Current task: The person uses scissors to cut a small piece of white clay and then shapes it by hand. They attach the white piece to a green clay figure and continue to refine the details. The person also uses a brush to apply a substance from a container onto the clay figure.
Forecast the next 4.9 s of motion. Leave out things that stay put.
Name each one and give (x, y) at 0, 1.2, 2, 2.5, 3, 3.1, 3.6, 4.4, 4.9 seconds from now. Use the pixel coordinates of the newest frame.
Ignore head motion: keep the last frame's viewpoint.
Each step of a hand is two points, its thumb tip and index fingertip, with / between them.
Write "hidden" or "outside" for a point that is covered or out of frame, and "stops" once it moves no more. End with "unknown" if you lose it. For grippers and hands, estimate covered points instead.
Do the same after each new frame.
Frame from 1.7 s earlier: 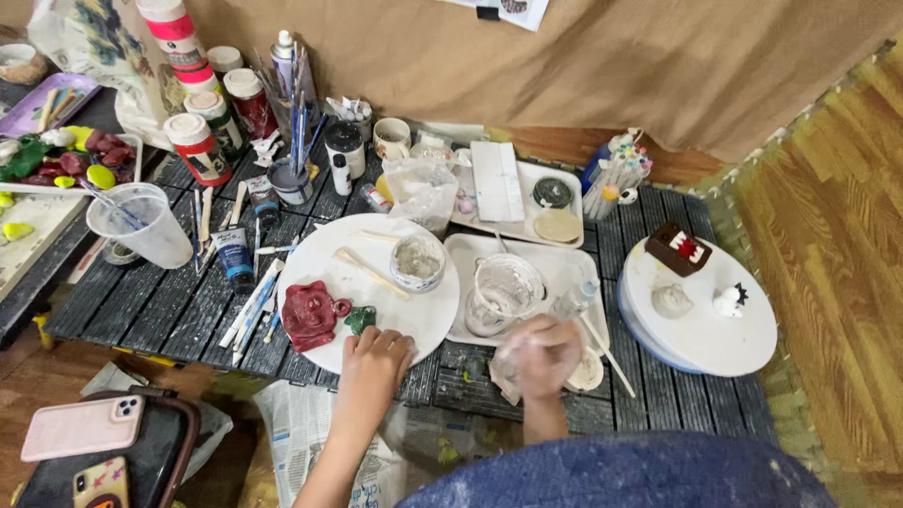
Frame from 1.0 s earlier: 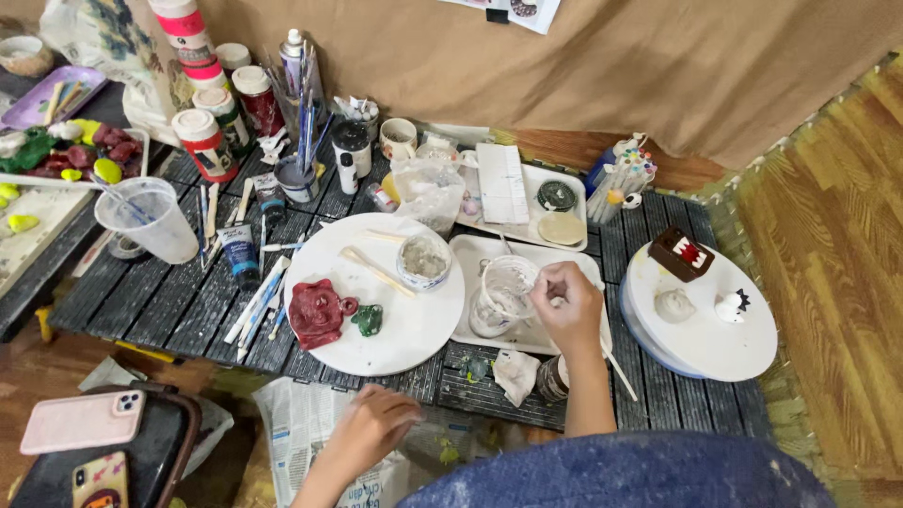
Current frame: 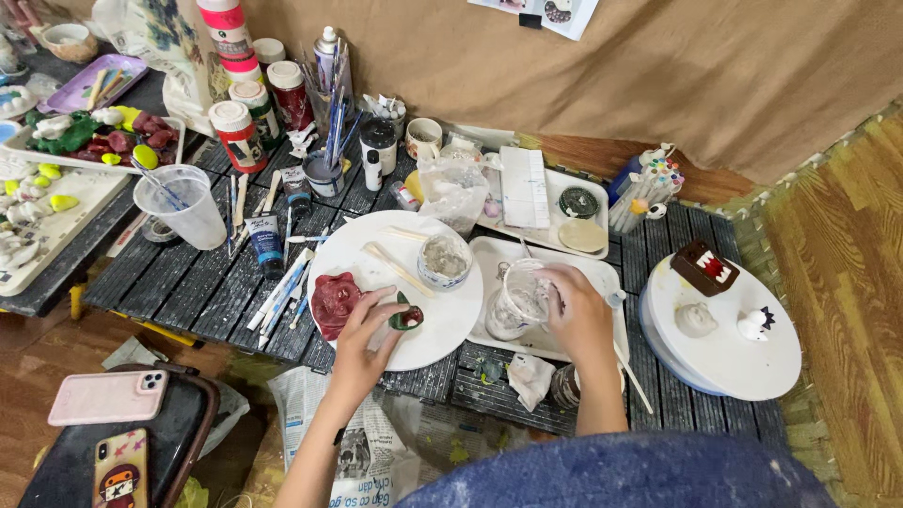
round green clay figure with white patch: (406, 319) (507, 297) (497, 273) (409, 336) (400, 333) stops
small dark green and red piece: hidden hidden hidden (559, 278) (558, 285) (560, 286) (550, 282) (550, 291) (535, 305)
left hand: (399, 336)/(402, 310) (520, 317)/(510, 279) (508, 290)/(501, 255) (422, 345)/(406, 318) (527, 292)/(530, 271) (534, 288)/(537, 271) (535, 289)/(531, 276) (439, 415)/(444, 416) (513, 328)/(517, 299)
right hand: (552, 289)/(543, 272) (521, 273)/(519, 288) (529, 262)/(521, 269) (542, 283)/(541, 269) (544, 288)/(540, 252) (545, 288)/(544, 251) (539, 292)/(535, 261) (553, 304)/(539, 281) (542, 313)/(525, 298)

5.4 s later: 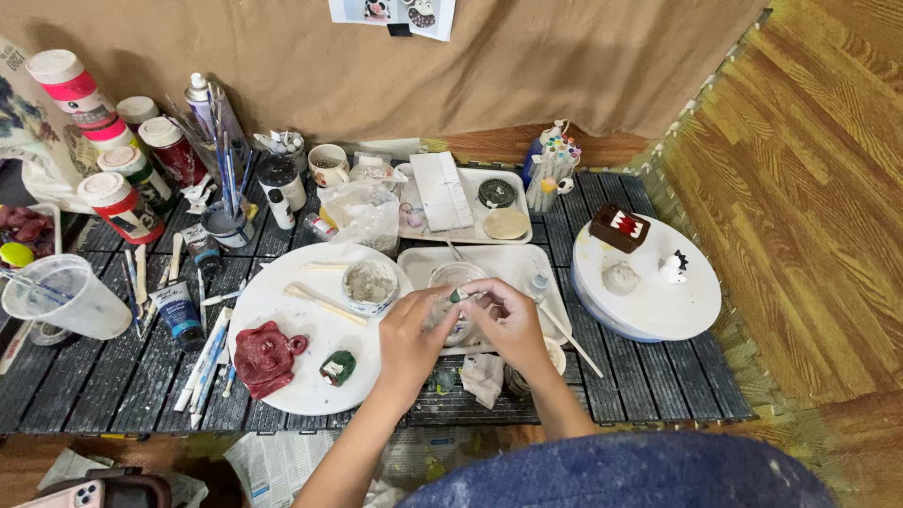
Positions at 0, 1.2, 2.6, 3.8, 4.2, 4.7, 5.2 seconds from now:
small dark green and red piece: (456, 298) (441, 308) (372, 370) (385, 374) (400, 369) stops
small white clay piece: (463, 294) (439, 309) (369, 366) (383, 372) (400, 369) stops
left hand: (456, 306)/(449, 287) (430, 319)/(425, 311) (363, 383)/(351, 367) (380, 385)/(366, 377) (396, 386)/(385, 377) (392, 381)/(391, 371) (389, 376)/(394, 350)
right hand: (465, 308)/(464, 293) (450, 317)/(449, 302) (383, 373)/(380, 351) (394, 375)/(407, 348) (407, 376)/(413, 348) (414, 372)/(411, 359) (407, 376)/(402, 356)

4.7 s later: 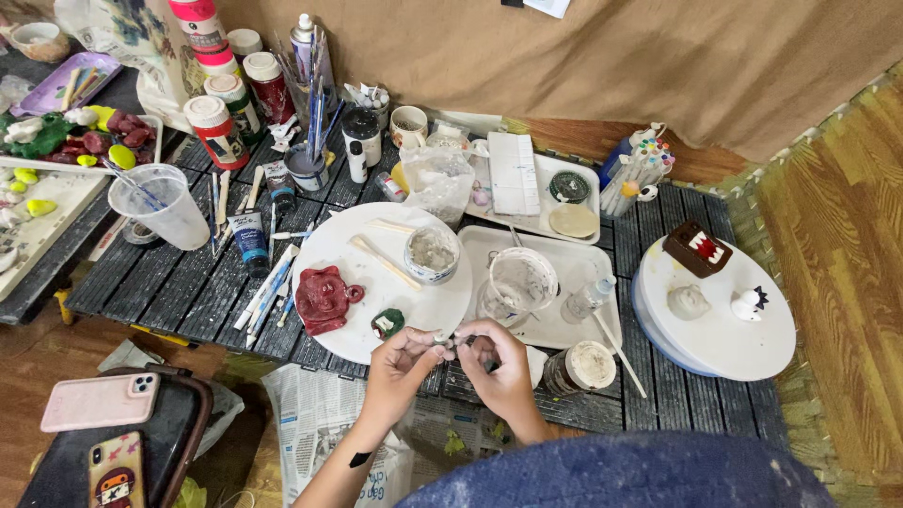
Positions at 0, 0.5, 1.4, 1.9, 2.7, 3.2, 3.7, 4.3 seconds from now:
small dark green and red piece: (446, 341) (447, 340) (450, 340) (446, 336) (452, 336) (459, 335) (467, 333) (453, 331)
left hand: (437, 353)/(438, 343) (438, 347)/(447, 324) (440, 353)/(437, 344) (437, 348)/(430, 352) (447, 347)/(445, 334) (451, 350)/(451, 325) (449, 354)/(453, 338) (446, 341)/(452, 318)
right hand: (461, 349)/(461, 336) (456, 352)/(455, 331) (453, 353)/(459, 334) (453, 348)/(455, 328) (460, 343)/(462, 327) (461, 343)/(469, 320) (467, 344)/(472, 319) (462, 341)/(481, 300)

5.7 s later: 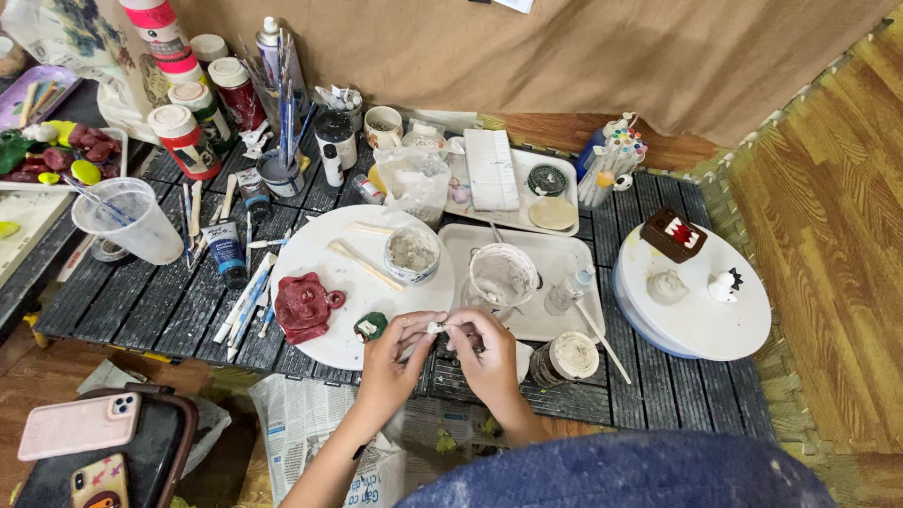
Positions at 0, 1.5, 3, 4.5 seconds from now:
left hand: (431, 338)/(433, 315) (432, 336)/(437, 317) (431, 338)/(438, 322) (417, 341)/(411, 325)
right hand: (450, 329)/(452, 326) (450, 340)/(465, 322) (450, 340)/(469, 307) (446, 339)/(448, 327)

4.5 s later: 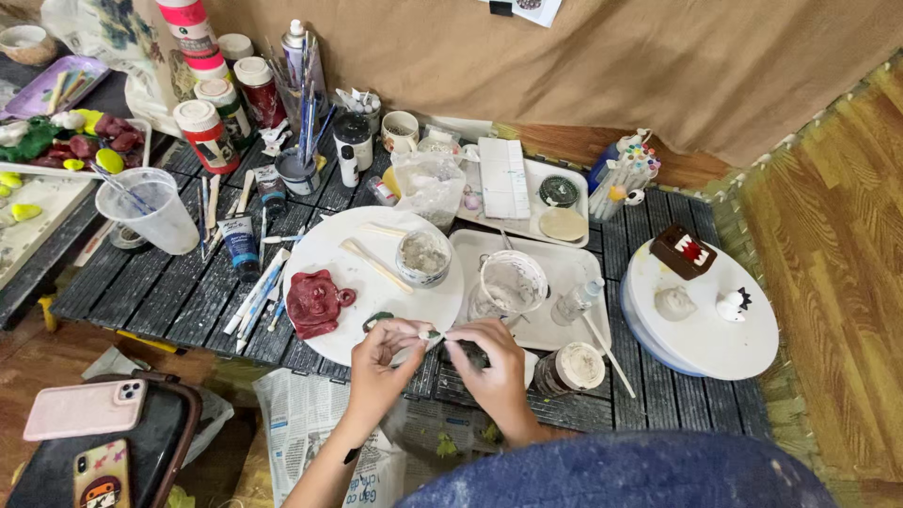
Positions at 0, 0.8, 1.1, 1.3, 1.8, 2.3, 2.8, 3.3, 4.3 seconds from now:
small dark green and red piece: (436, 334) (465, 348) (472, 351) (473, 351) (480, 348) (464, 346) (467, 349) (461, 352) (474, 350)
left hand: (422, 345)/(416, 330) (430, 353)/(423, 343) (429, 350)/(425, 341) (432, 350)/(426, 340) (437, 349)/(433, 339) (426, 344)/(420, 337) (416, 340)/(420, 323) (414, 345)/(417, 321) (429, 355)/(427, 330)
right hand: (450, 345)/(453, 333) (443, 342)/(446, 333) (447, 343)/(450, 332) (450, 341)/(453, 330) (453, 338)/(457, 330) (440, 335)/(443, 325) (438, 336)/(436, 324) (431, 346)/(436, 326) (441, 340)/(456, 318)

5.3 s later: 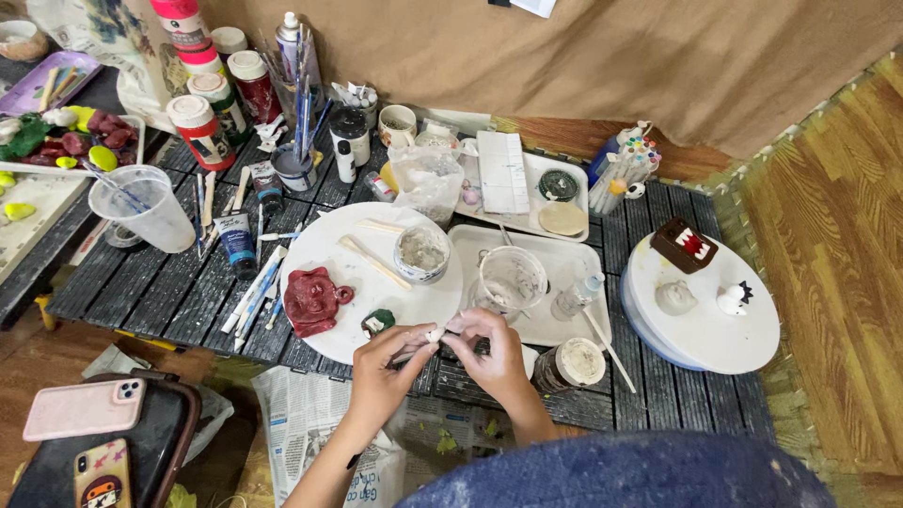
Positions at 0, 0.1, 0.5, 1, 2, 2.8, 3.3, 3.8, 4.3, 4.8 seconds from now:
small dark green and red piece: (480, 346) (479, 347) (472, 344) (478, 350) (471, 352) (467, 361) (468, 359) (471, 354) (475, 351) (479, 348)
left hand: (431, 348)/(431, 329) (432, 349)/(433, 329) (434, 347)/(432, 329) (434, 344)/(434, 326) (427, 337)/(432, 332) (430, 344)/(425, 346) (427, 340)/(424, 340) (429, 342)/(428, 339) (430, 344)/(430, 324) (436, 354)/(431, 348)
right hand: (448, 339)/(467, 313) (447, 338)/(465, 315) (447, 340)/(460, 316) (445, 341)/(461, 323) (444, 340)/(462, 324) (439, 355)/(457, 321) (437, 350)/(459, 320) (443, 345)/(457, 316) (450, 338)/(460, 316) (453, 340)/(472, 322)

